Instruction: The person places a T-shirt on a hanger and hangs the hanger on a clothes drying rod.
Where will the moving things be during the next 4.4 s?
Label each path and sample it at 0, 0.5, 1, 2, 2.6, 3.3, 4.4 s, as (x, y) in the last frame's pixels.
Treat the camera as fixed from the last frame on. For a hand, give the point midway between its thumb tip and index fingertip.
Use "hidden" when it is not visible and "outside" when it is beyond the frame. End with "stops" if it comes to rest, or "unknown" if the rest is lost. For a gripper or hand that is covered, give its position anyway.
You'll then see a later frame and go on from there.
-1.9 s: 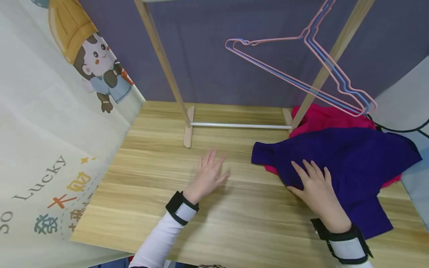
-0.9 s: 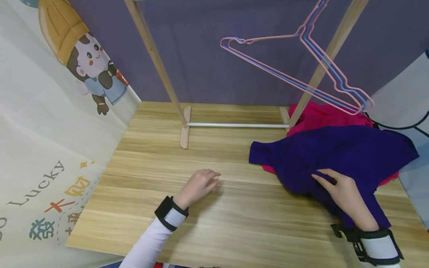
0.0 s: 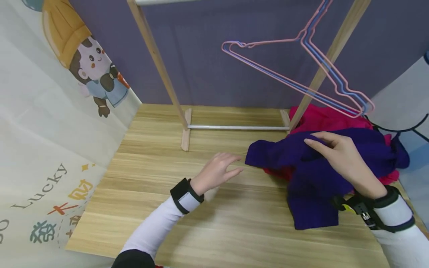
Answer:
purple T-shirt: (322, 170) (307, 164) (293, 163) (281, 167) (275, 175) (269, 183) (248, 157)
left hand: (246, 165) (266, 152) (255, 142) (228, 114) (240, 130) (232, 171) (193, 100)
right hand: (310, 140) (288, 126) (273, 118) (261, 125) (246, 139) (260, 144) (282, 112)

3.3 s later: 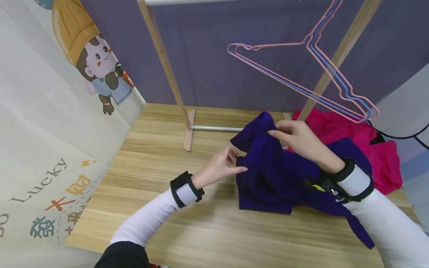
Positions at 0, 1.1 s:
purple T-shirt: (285, 173) (264, 146)
left hand: (244, 164) (206, 91)
right hand: (273, 134) (298, 99)

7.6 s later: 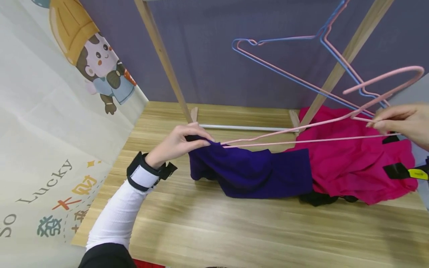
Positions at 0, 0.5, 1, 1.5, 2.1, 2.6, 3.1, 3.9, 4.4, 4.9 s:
purple T-shirt: (249, 171) (250, 171) (251, 171) (251, 170) (249, 169) (246, 165) (242, 157) (242, 158) (236, 152) (234, 152)
pink wire hanger: (345, 124) (335, 122) (315, 131) (312, 131) (311, 128) (303, 122) (267, 118) (248, 114) (231, 99) (237, 106)
left hand: (211, 143) (212, 143) (215, 144) (215, 136) (224, 131) (238, 116) (250, 107) (251, 105) (235, 91) (239, 99)
right hand: (376, 121) (367, 121) (348, 132) (344, 134) (344, 132) (335, 129) (299, 123) (281, 122) (260, 161) (249, 139)

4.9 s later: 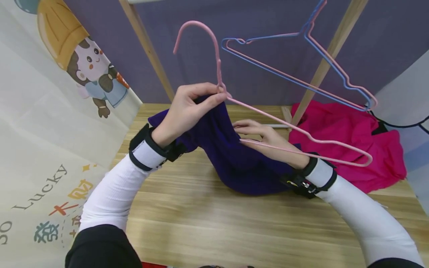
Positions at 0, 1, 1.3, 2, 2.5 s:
purple T-shirt: (225, 149) (225, 154) (228, 152) (234, 153) (231, 159)
pink wire hanger: (225, 104) (202, 104) (199, 106) (196, 115) (204, 125)
left hand: (226, 97) (202, 98) (199, 103) (197, 115) (204, 123)
right hand: (239, 136) (257, 155) (277, 142) (304, 143) (294, 138)

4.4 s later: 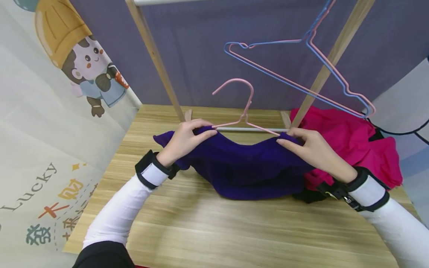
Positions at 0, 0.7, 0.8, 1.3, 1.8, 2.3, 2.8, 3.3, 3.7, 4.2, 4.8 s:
purple T-shirt: (241, 164) (217, 190) (216, 191) (212, 203) (205, 197) (195, 195) (172, 163) (153, 164) (160, 165) (155, 169) (161, 154)
pink wire hanger: (245, 124) (233, 146) (234, 147) (224, 162) (213, 142) (185, 96) (166, 62) (142, 65) (153, 76) (151, 81) (150, 83)
left hand: (215, 131) (183, 153) (182, 150) (187, 139) (194, 112) (170, 130) (154, 133) (137, 141) (133, 144) (115, 154) (128, 196)
right hand: (285, 144) (278, 183) (279, 187) (269, 245) (230, 241) (194, 175) (165, 126) (142, 127) (149, 131) (141, 139) (149, 161)

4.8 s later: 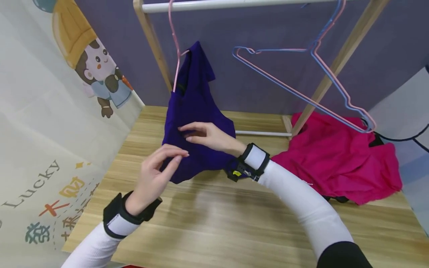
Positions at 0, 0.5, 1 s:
left hand: (184, 155) (206, 161) (209, 159)
right hand: (185, 135) (216, 148) (269, 156)

